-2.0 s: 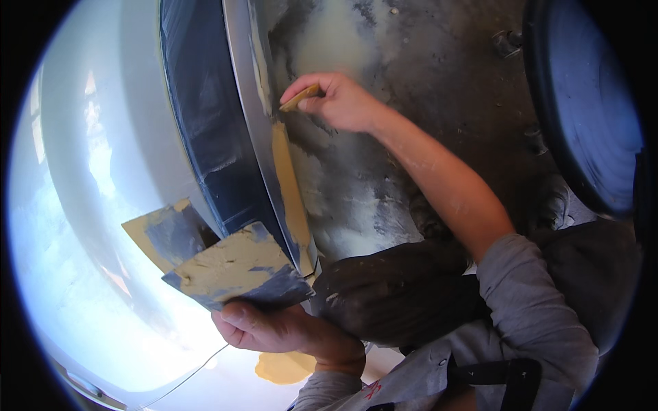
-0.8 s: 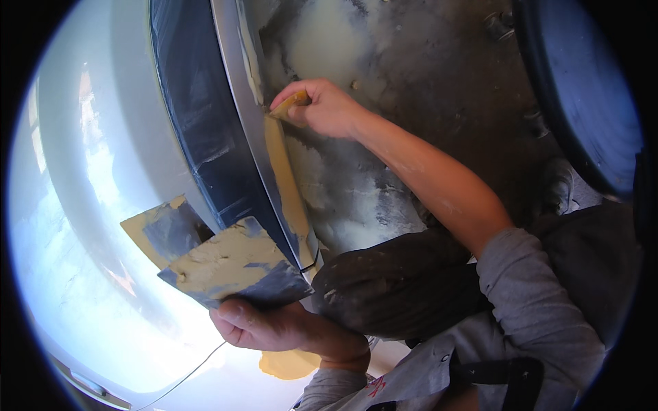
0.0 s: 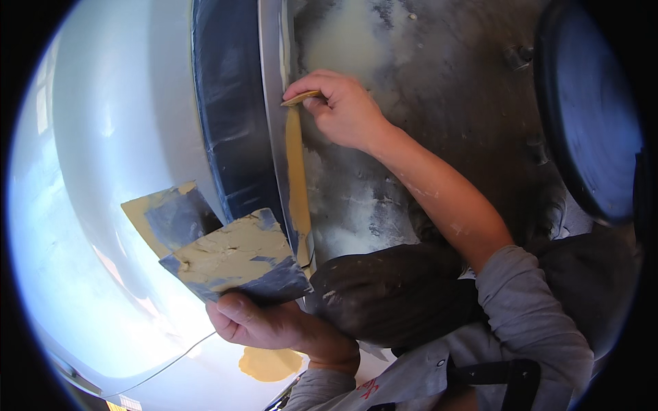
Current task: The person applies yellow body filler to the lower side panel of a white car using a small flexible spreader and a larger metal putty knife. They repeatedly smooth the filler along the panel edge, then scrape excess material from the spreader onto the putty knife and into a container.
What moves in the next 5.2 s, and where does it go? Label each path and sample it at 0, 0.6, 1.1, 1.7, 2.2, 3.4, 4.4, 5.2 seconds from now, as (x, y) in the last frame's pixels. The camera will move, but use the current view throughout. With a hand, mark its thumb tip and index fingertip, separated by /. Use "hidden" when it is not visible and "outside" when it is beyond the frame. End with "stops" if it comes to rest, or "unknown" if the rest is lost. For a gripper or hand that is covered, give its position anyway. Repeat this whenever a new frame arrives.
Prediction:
small yellow flexible spreader: (301, 98) (317, 33) (297, 79) (287, 43) (316, 29) outside (344, 32) (341, 28)
rectangular metal putty blade: (239, 261) (242, 270) (249, 269) (253, 253) (263, 235) (261, 212) (238, 170) (200, 189)
wide metal putty blade with yellow edge: (171, 219) (175, 243) (182, 235) (184, 218) (185, 205) (187, 183) (161, 160) (126, 190)
left hand: (220, 308)/(221, 274) (220, 313)/(229, 286) (228, 311)/(235, 280) (226, 292)/(246, 281) (230, 275)/(257, 274) (228, 249)/(249, 238) (215, 197)/(228, 195) (182, 228)/(197, 210)
right hand: (310, 103)/(290, 99) (317, 40)/(302, 29) (309, 82)/(288, 73) (304, 49)/(280, 39) (322, 37)/(304, 25) (300, 2)/outside (341, 43)/(323, 24) (336, 42)/(318, 29)

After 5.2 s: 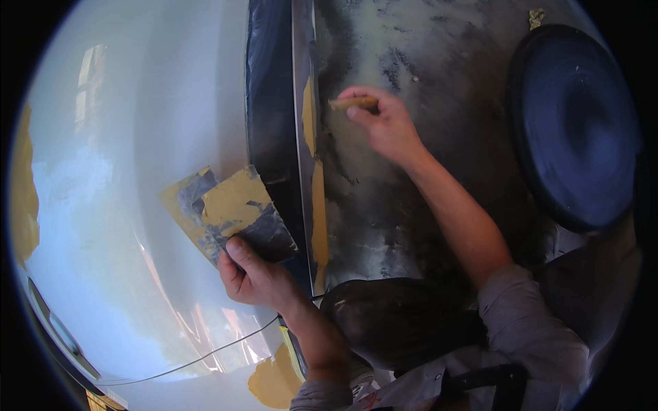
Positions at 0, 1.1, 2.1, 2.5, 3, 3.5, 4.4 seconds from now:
small yellow flexible spreader: (353, 103) (328, 147) (327, 148) (311, 42) (309, 137) (306, 52) (318, 48)
rectangular metal putty blade: (248, 216) (287, 214) (295, 208) (289, 214) (294, 207) (286, 219) (278, 221)
wide metal putty blade with yellow edge: (189, 207) (233, 179) (245, 170) (242, 181) (240, 179) (234, 188) (224, 194)
left hand: (232, 240)/(243, 232) (262, 237)/(272, 236) (274, 229)/(284, 235) (269, 233)/(279, 239) (270, 229)/(283, 236) (264, 240)/(272, 237) (255, 243)/(270, 246)
right hand: (349, 114)/(336, 104) (329, 144)/(318, 139) (327, 145)/(316, 137) (319, 51)/(307, 43) (327, 142)/(305, 130) (319, 58)/(305, 49) (328, 56)/(313, 48)

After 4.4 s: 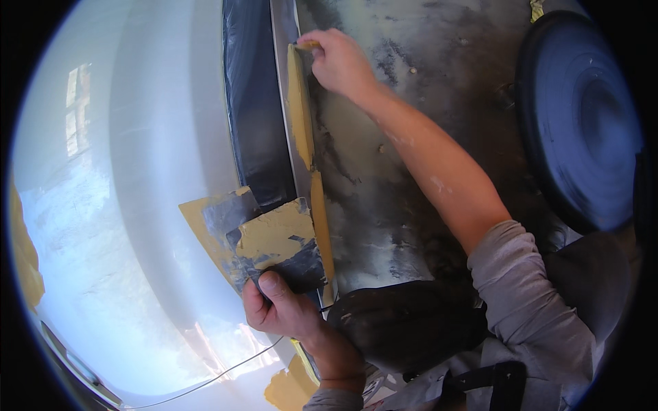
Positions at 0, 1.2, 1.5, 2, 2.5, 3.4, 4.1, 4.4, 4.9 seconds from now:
small yellow flexible spreader: (307, 45) (306, 57) (313, 144) (333, 125) (314, 153) (305, 135) (305, 74) (318, 180) (322, 66)
rectangular metal putty blade: (280, 248) (277, 255) (275, 257) (264, 256) (267, 263) (277, 260) (292, 262) (293, 257) (286, 261)
wide metal putty blade with yellow edge: (219, 224) (217, 227) (215, 225) (206, 222) (212, 229) (220, 228) (233, 231) (233, 227) (229, 234)
left hand: (257, 275)/(274, 273) (257, 284)/(266, 276) (254, 290)/(264, 279) (245, 289)/(252, 274) (249, 297)/(255, 281) (258, 290)/(272, 289) (273, 290)/(287, 289) (271, 290)/(286, 288) (266, 295)/(277, 285)
right hand: (319, 53)/(301, 46) (305, 66)/(292, 59) (315, 148)/(301, 141) (328, 133)/(316, 121) (314, 158)/(302, 151) (307, 137)/(298, 128) (319, 82)/(298, 73) (337, 172)/(313, 167) (318, 78)/(306, 68)

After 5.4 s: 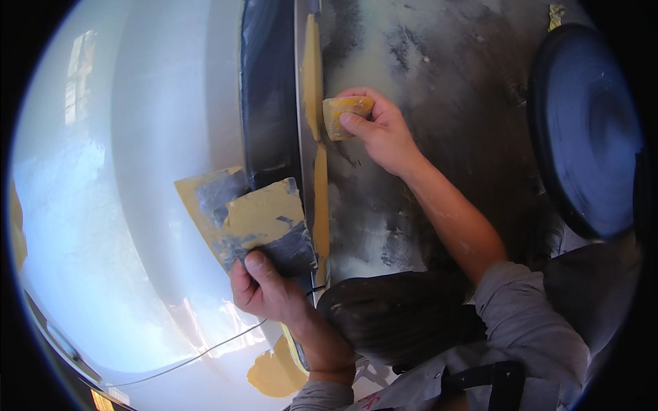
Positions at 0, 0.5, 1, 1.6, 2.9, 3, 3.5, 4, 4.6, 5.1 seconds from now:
small yellow flexible spreader: (344, 113) (338, 133) (326, 148) (332, 127) (343, 172) hidden hidden hidden hidden hidden
rectangular metal putty blade: (269, 228) (261, 231) (262, 231) (256, 234) (280, 199) (199, 253) hidden hidden hidden hidden
wide metal putty blade with yellow edge: (211, 203) (201, 201) (204, 196) (201, 197) (220, 146) (137, 136) hidden hidden hidden hidden
left hand: (243, 255)/(262, 256) (236, 261)/(258, 266) (236, 265)/(254, 264) (232, 267)/(239, 253) (250, 212)/(265, 208) (162, 256)/(204, 249) unknown
right hand: (341, 121)/(331, 106) (337, 138)/(329, 127) (328, 151)/(317, 143) (331, 137)/(320, 130) (339, 176)/(321, 150) unknown

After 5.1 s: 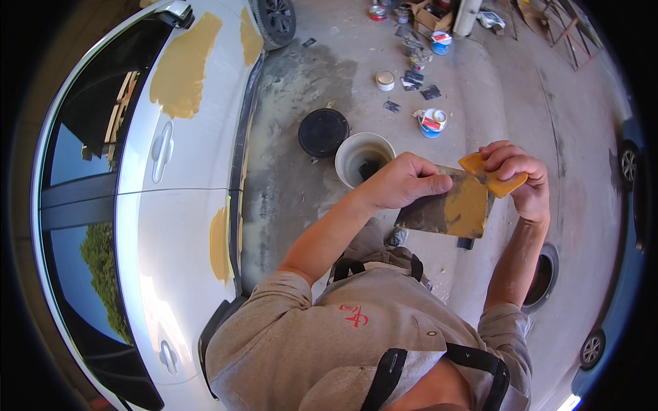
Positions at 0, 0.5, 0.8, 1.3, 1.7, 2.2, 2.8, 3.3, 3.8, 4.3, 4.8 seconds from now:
small yellow flexible spreader: (493, 175) (492, 81) (494, 34) (500, 18) (478, 13) outside outside outside outside outside outside
rectangular metal putty blade: (444, 204) (463, 121) (417, 32) (463, 9) outside outside outside outside outside outside outside
wide metal putty blade with yellow edge: (468, 176) (502, 116) (487, 56) outside outside outside outside outside outside outside outside
left hand: (450, 183)/(432, 197) (456, 100)/(454, 117) (409, 33)/(417, 38) (466, 14)/(460, 14) outside outside outside outside outside outside outside
right hand: (495, 180)/(497, 178) (498, 85)/(495, 75) (502, 33)/(494, 26) (506, 19)/(496, 11) (482, 12)/(472, 5) outside outside outside outside outside outside

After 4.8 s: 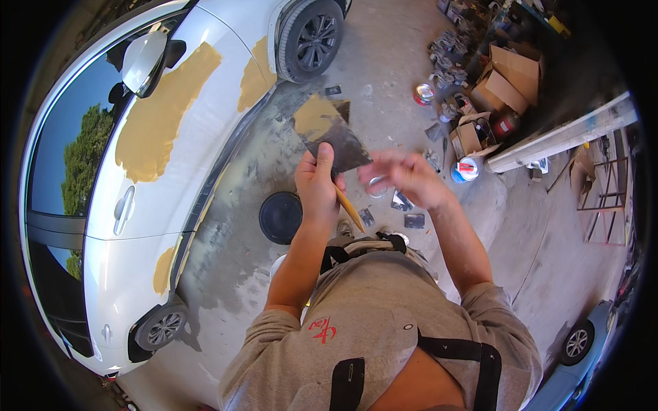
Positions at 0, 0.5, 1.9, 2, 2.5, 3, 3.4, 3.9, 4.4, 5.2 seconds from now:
small yellow flexible spreader: (350, 209) (349, 215) hidden hidden hidden hidden hidden (354, 239) hidden hidden
rectangular metal putty blade: (330, 135) (330, 133) (360, 163) (360, 163) (367, 169) (367, 173) (359, 173) (342, 145) (346, 158) hidden
wide metal putty blade with yellow edge: (340, 110) (411, 139) (387, 150) (386, 151) (388, 155) (387, 159) (378, 165) (385, 149) (373, 161) (357, 179)
left hand: (325, 145)/(335, 150) (328, 147)/(334, 151) (379, 195)/(369, 176) (379, 196)/(370, 178) (378, 201)/(367, 169) (375, 205)/(363, 170) (366, 205)/(362, 180) (359, 180)/(346, 159) (376, 207)/(342, 161) (362, 217)/(349, 176)
right hand: (389, 165)/(368, 151) (417, 123)/(410, 122) (391, 128)/(380, 128) (390, 128)/(380, 128) (388, 132)/(377, 129) (385, 136)/(375, 133) (377, 144)/(366, 141) (389, 128)/(377, 129) (378, 138)/(367, 137) (358, 154)/(349, 153)

